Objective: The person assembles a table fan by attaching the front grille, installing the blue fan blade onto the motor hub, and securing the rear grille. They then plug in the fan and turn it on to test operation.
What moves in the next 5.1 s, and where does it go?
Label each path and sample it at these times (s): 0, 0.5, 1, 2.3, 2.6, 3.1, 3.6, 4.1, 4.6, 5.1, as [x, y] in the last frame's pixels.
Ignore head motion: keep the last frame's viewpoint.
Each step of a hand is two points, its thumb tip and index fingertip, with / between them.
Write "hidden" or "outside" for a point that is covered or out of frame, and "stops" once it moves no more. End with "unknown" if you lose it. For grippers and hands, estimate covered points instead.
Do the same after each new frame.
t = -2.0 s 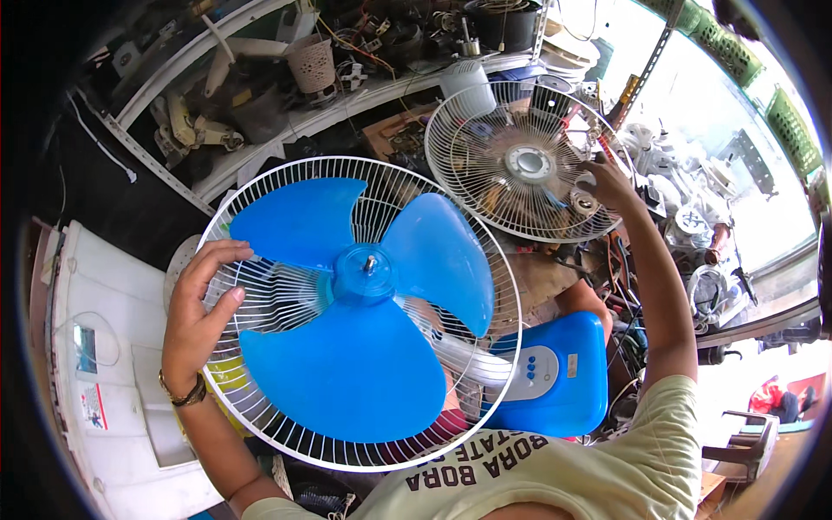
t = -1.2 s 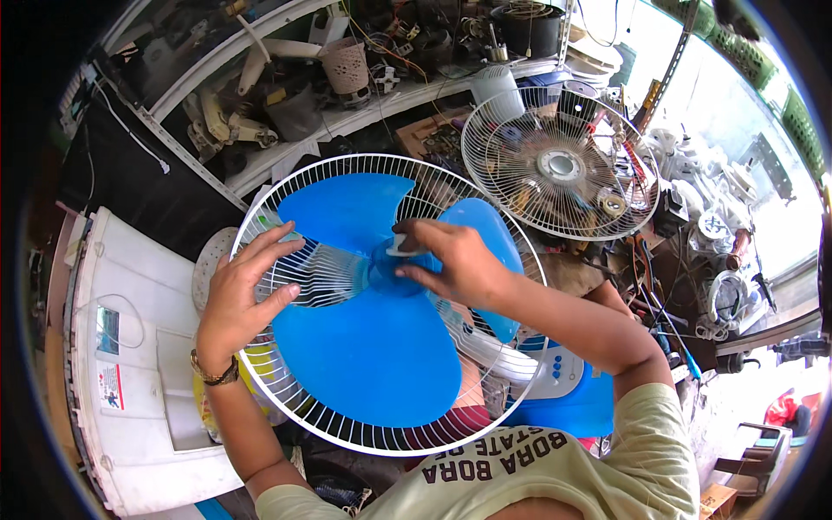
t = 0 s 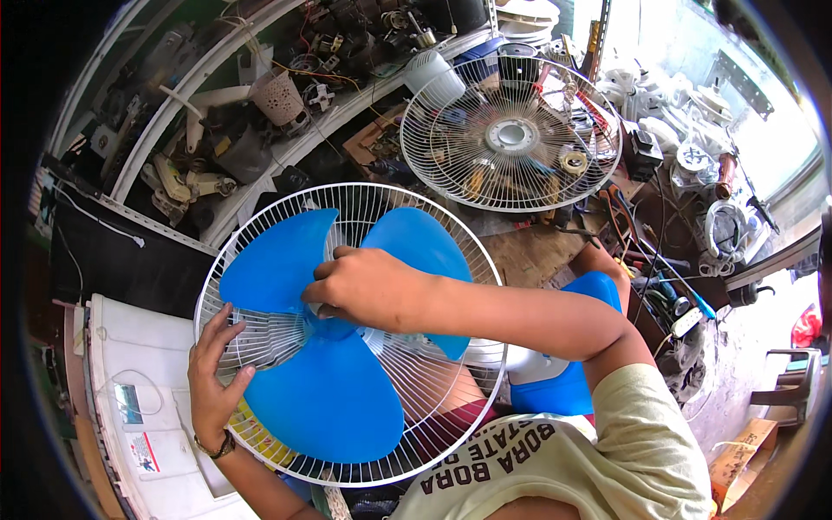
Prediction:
table fan with blue base and white rear grille: [380, 341] [383, 336] [388, 331] [389, 326] [385, 328] [397, 319] [406, 300] stops
blue three-wing fan blade: [333, 312] [333, 312] [333, 312] [349, 292] [350, 296] [364, 285] [371, 271] stops
white blade locking cap: [325, 300] [329, 296] [331, 293] [331, 286] [337, 288] [324, 284] [382, 201] [433, 238] [430, 239] [436, 229]
yellow plastic bag of parts: [257, 432] [257, 432] [257, 432] [257, 432] [257, 432] [257, 432] [257, 432] [282, 413] [274, 412] [276, 420]
left hand: [254, 371]/[239, 327] [260, 365]/[246, 318] [264, 361]/[250, 311] [290, 355]/[282, 340] [318, 375]/[306, 366] [326, 368]/[312, 358] [158, 355]/[157, 330] [322, 410]/[322, 411] [273, 414]/[267, 417] [289, 382]/[271, 376]
right hand: [335, 315]/[314, 300] [344, 301]/[334, 281] [340, 306]/[327, 285] [361, 278]/[345, 257] [348, 272]/[368, 239] [382, 256]/[351, 253] [420, 179]/[400, 168] [445, 214]/[445, 206] [446, 217]/[440, 207] [449, 209]/[442, 196]

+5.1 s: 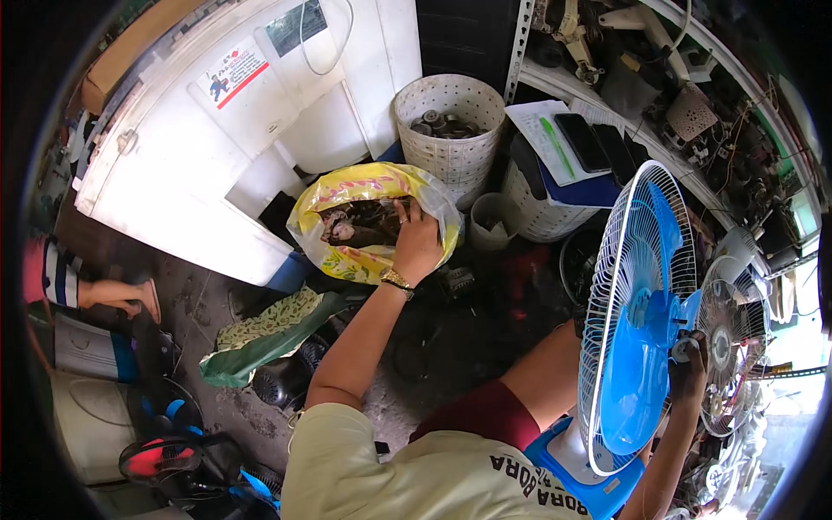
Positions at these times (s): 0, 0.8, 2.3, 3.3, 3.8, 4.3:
blue three-wing fan blade: [654, 318] [654, 318] [747, 366] [728, 368] [726, 362] [708, 342]
yellow plastic bag of parts: [372, 224] [373, 224] [441, 269] stops
left hand: [441, 229]/[436, 204] [361, 214]/[357, 207] [685, 300]/[688, 288] [681, 317]/[664, 307] [658, 317]/[652, 306] [639, 319]/[650, 298]
right hand: [690, 347]/[694, 335] [710, 349]/[703, 340] [746, 359]/[758, 337] [732, 360]/[745, 335] [719, 366]/[740, 332] [711, 356]/[728, 299]

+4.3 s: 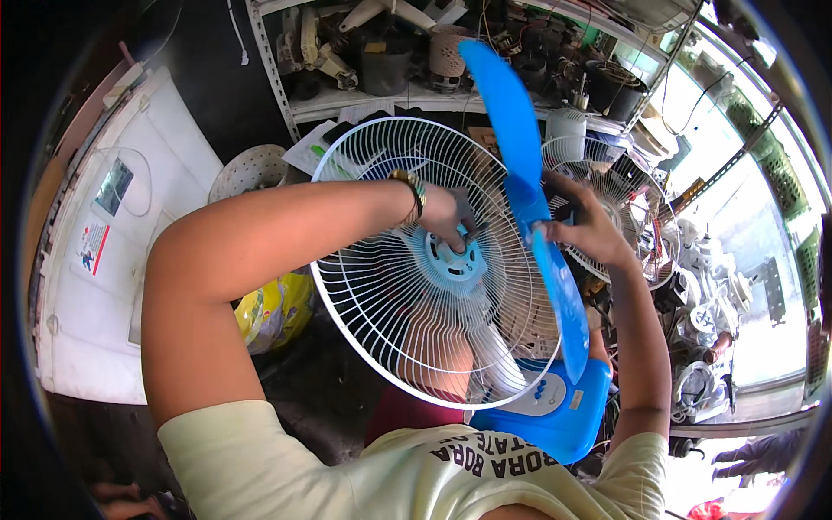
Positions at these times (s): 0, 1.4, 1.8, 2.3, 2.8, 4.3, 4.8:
blue three-wing fan blade: [536, 221] [465, 237] [470, 234] [471, 236] [467, 240] [457, 236] [452, 238]
white blade locking cap: hidden hidden [505, 211] [499, 214] [498, 224] [478, 215] hidden
left hand: [459, 249]/[469, 225] [414, 214]/[431, 192] [410, 234]/[421, 216] [399, 209]/[402, 196] [397, 210]/[400, 197] [380, 206]/[391, 196] [377, 217]/[385, 205]
right hand: [539, 230]/[538, 171] [459, 262]/[476, 203] [504, 209]/[505, 191] [490, 231]/[489, 206] [487, 237]/[480, 207] [458, 215]/[468, 208] [453, 221]/[462, 210]

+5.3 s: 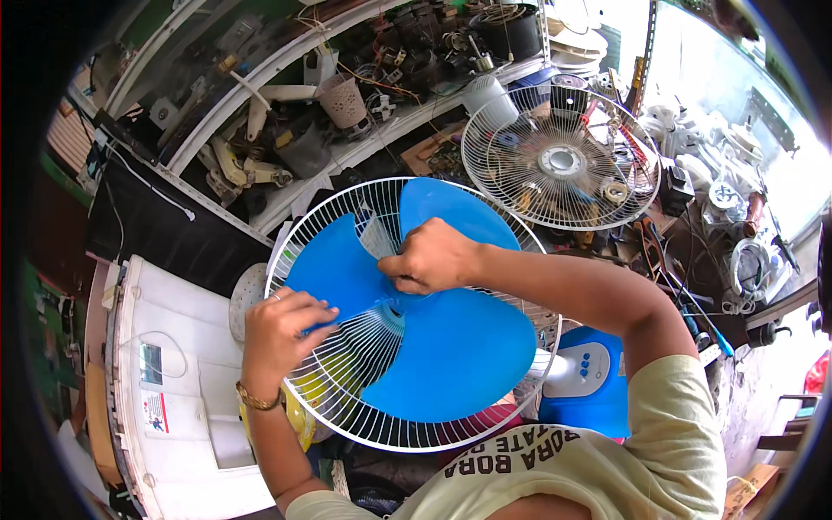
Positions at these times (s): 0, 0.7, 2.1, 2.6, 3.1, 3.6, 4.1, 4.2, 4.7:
white front wire grille with round badge: [560, 160] [560, 160] [510, 57] [407, 68] [458, 159] [420, 267] [417, 282] [414, 283] [422, 282]
left hand: [333, 327]/[331, 316] [342, 340]/[340, 326] [523, 19]/[507, 7] unknown
right hand: [398, 281]/[394, 268] [399, 274]/[404, 264] [661, 173]/[663, 161] [624, 94]/[578, 86] [630, 211]/[586, 206] [584, 267]/[562, 249] [556, 269]/[543, 257] [559, 266]/[545, 255] [569, 260]/[553, 251]

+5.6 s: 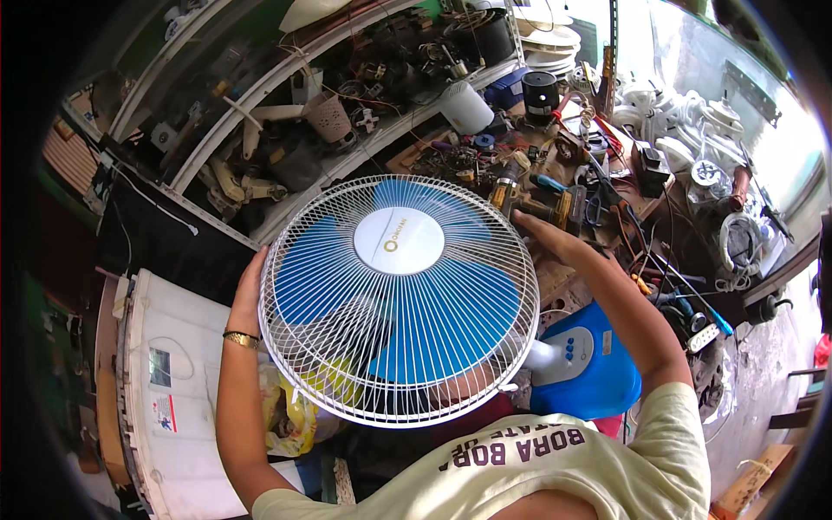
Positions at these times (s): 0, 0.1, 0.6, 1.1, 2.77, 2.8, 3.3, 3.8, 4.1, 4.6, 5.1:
white front wire grille with round badge: [399, 289] [404, 283] [385, 308] [386, 306] [388, 300] [388, 300] [385, 300] [392, 303] [389, 311] stops
left hand: [267, 245]/[289, 246] [267, 251]/[289, 252] [254, 277]/[274, 269] [277, 222]/[283, 225] [375, 168]/[376, 172] [377, 170]/[376, 172] [378, 169]/[377, 174] [364, 170]/[360, 176] [369, 166]/[362, 172] [367, 171]/[362, 178] [364, 178]/[361, 183]
right hand: [516, 216]/[508, 230] [512, 214]/[505, 224] [512, 255]/[502, 234] [525, 252]/[530, 250] [528, 250]/[529, 249] [528, 250]/[529, 249] [524, 251]/[526, 251] [529, 242]/[526, 243] [413, 149]/[418, 151] [375, 164]/[379, 168] [372, 169]/[385, 175]

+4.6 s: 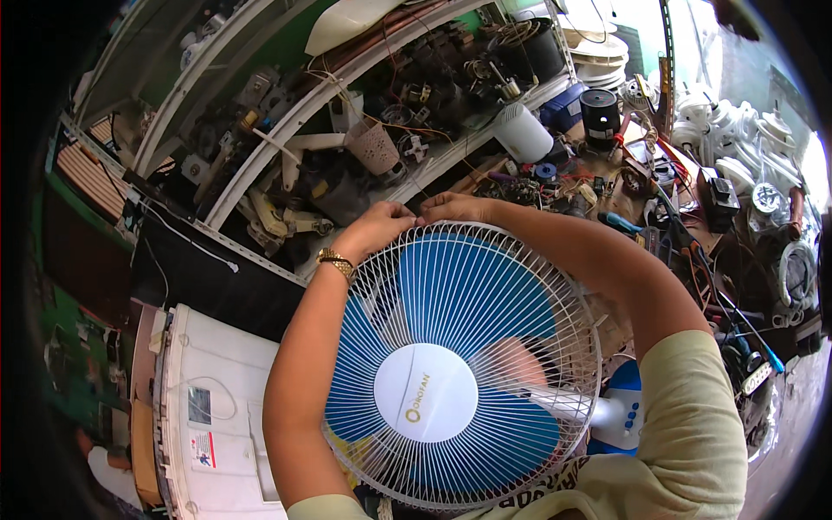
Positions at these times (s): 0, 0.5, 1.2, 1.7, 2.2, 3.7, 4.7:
table fan with blue base and white rear grille: [478, 370] [483, 369] [493, 373] [496, 372] [483, 375] [492, 393] [498, 380]
white front wire grille with round badge: [450, 370] [452, 371] [453, 370] [455, 367] [461, 354] [462, 360] [458, 360]
left hand: [422, 213]/[417, 219] [419, 221]/[416, 225] [414, 219]/[427, 219] [415, 213]/[421, 215] [380, 241]/[373, 205] [333, 432]/[350, 407] [337, 439]/[349, 414]
right hand: [431, 202]/[436, 207] [427, 209]/[442, 212] [564, 206]/[550, 222] [567, 240]/[539, 254] [577, 236]/[559, 254] [585, 232]/[562, 235] [542, 474]/[594, 386]

